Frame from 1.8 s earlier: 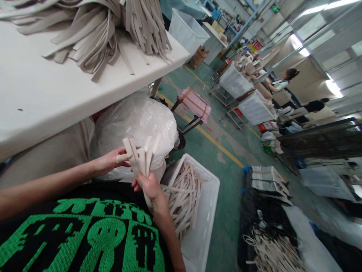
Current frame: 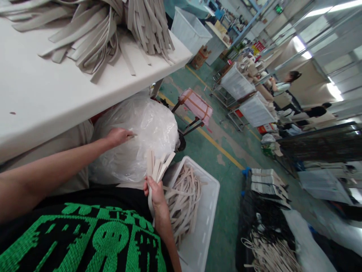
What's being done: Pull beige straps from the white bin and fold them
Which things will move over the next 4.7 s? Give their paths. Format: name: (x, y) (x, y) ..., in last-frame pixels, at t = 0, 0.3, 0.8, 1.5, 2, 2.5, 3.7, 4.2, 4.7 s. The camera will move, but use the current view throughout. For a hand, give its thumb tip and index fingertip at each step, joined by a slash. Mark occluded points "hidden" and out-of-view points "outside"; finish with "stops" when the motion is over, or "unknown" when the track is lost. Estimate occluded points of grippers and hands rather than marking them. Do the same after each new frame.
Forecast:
bunch of beige straps: (155, 172) (161, 171) (148, 165) (149, 166) (153, 159) (156, 148) (137, 150) (148, 161) (159, 152)
clear plastic strip: hidden hidden hidden hidden (136, 165) (134, 165) (125, 122) (125, 134) (137, 173)
left hand: (132, 138)/(136, 137) (127, 162)/(133, 160) (138, 152)/(130, 154) (139, 152)/(133, 153) (130, 162)/(128, 165) (135, 176)/(135, 175) (120, 120)/(122, 119) (113, 98)/(124, 101) (131, 174)/(126, 172)
right hand: (149, 175)/(145, 179) (154, 171)/(152, 174) (141, 164)/(139, 166) (140, 167)/(138, 169) (144, 159)/(142, 162) (139, 157)/(144, 157) (122, 161)/(124, 161) (134, 171)/(134, 177) (146, 151)/(145, 155)

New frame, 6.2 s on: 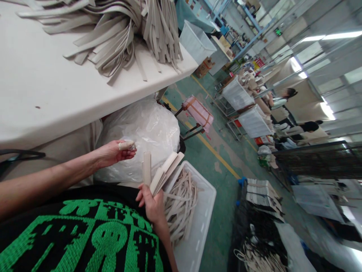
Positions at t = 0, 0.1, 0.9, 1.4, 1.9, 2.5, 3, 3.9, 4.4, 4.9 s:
bunch of beige straps: (158, 179) (154, 176) (150, 171) (154, 173) (159, 178) (166, 175) (172, 176) (175, 190) (169, 173) (170, 175)
clear plastic strip: (130, 144) (130, 145) (128, 145) (129, 147) (125, 140) (145, 144) (152, 145) (156, 161) (151, 148) (147, 150)
left hand: (137, 145)/(133, 148) (137, 146)/(134, 147) (138, 156)/(134, 157) (139, 157)/(133, 158) (139, 162)/(134, 165) (151, 176)/(145, 181) (158, 165)/(156, 166) (160, 184)/(163, 185) (157, 169)/(157, 167) (152, 172)/(148, 174)
right hand: (144, 183)/(137, 190) (140, 182)/(134, 190) (137, 177)/(131, 185) (144, 176)/(139, 187) (145, 180)/(141, 189) (151, 178)/(143, 182) (154, 176)/(146, 179) (158, 185)/(151, 186) (153, 175)/(147, 180) (155, 174)/(150, 179)

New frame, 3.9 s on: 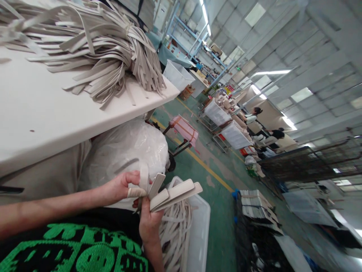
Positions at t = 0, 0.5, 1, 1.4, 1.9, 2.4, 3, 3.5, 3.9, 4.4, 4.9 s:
bunch of beige straps: (161, 198) (156, 183) (157, 186) (152, 183) (174, 217) (165, 189) (140, 176) (149, 176) (165, 181) (162, 178) (163, 178)
clear plastic strip: (143, 171) (139, 160) (135, 163) (132, 210) (138, 193) (126, 200) (121, 197) (122, 196) (143, 186) (139, 194) (140, 195)
left hand: (147, 191)/(149, 194) (144, 179)/(144, 178) (139, 184)/(136, 187) (133, 218)/(127, 226) (122, 151)/(126, 148) (133, 164)/(134, 162) (140, 177)/(132, 191) (132, 187)/(119, 208) (129, 200)/(115, 219) (131, 198)/(116, 216) (132, 208)/(109, 224)
right hand: (145, 196)/(138, 200) (141, 186)/(135, 193) (143, 186)/(138, 193) (142, 185)/(135, 191) (166, 228)/(157, 238) (155, 194)/(149, 195) (126, 183)/(128, 196) (155, 169)/(150, 167) (180, 168)/(177, 176) (150, 181)/(150, 180) (153, 179)/(151, 174)

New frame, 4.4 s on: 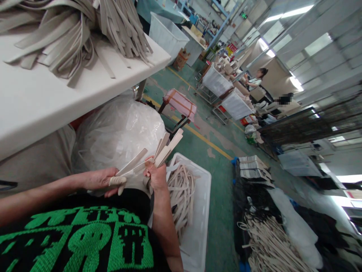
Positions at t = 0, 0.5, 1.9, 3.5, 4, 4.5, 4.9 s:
bunch of beige straps: (158, 157) (159, 157) (224, 207) (199, 224) (184, 203) (206, 195) (116, 181)
clear plastic strip: (136, 175) (137, 176) (204, 198) (213, 214) (197, 202) (177, 186) (154, 168)
left hand: (127, 180)/(118, 197) (129, 190)/(111, 205) (125, 165)/(127, 170) (116, 178)/(116, 176) unknown
right hand: (144, 162)/(146, 161) (147, 159)/(147, 155) (231, 213)/(226, 205) (208, 220)/(205, 220) (194, 210)/(190, 203) (193, 193)/(187, 193) (124, 194)/(118, 199)

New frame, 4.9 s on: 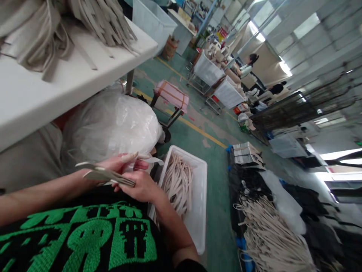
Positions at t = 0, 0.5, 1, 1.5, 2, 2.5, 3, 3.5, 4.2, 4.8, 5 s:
bunch of beige straps: (110, 176) (139, 150) (160, 127) (163, 123) (150, 133) (131, 156) (120, 154) (118, 152) (117, 153) (133, 156) (131, 151)
clear plastic strip: (148, 160) (126, 158) (131, 146) (128, 151) (101, 144) (86, 120) (85, 126) (90, 131) (86, 138) (95, 133) (102, 127)
left hand: (141, 156)/(139, 166) (127, 158)/(121, 171) (119, 157)/(112, 166) (107, 178)/(102, 183) (109, 157)/(105, 163) (99, 120)/(92, 123) (101, 125)/(99, 129) (101, 133)/(104, 137) (104, 143)/(102, 146) (115, 148)/(110, 151) (118, 146)/(114, 151)
right hand: (120, 188)/(114, 192) (131, 154)/(128, 160) (145, 126)/(147, 130) (153, 118)/(153, 123) (142, 127)/(138, 137) (121, 162)/(119, 177) (111, 164)/(112, 178) (114, 165)/(112, 175) (111, 165)/(113, 165) (122, 161)/(122, 176) (121, 158)/(119, 170)

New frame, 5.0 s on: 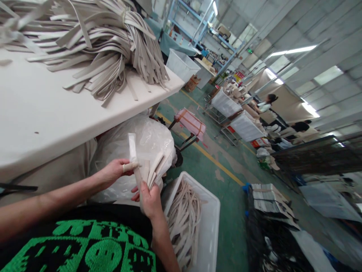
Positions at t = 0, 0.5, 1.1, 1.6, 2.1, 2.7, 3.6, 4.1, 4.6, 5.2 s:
bunch of beige straps: (149, 175) (151, 183) (153, 179) (154, 188) (167, 193) (173, 192) (149, 185) (180, 192) (198, 226) (159, 174)
clear plastic strip: (132, 148) (125, 143) (136, 161) (130, 156) (152, 136) (166, 149) (142, 173) (150, 187) (147, 206) (129, 203)
left hand: (141, 168)/(136, 172) (140, 170)/(137, 173) (143, 179)/(139, 186) (140, 180)/(139, 182) (163, 159)/(167, 158) (167, 178)/(164, 185) (146, 198)/(139, 205) (145, 175)/(147, 193) (134, 153)/(136, 147) (152, 177)/(154, 181)
right hand: (140, 180)/(134, 191) (141, 183)/(138, 193) (144, 185)/(138, 193) (144, 192)/(137, 203) (161, 190)/(151, 196) (162, 190)/(152, 192) (148, 180)/(147, 174) (163, 189)/(160, 191) (182, 215)/(176, 222) (145, 175)/(145, 176)

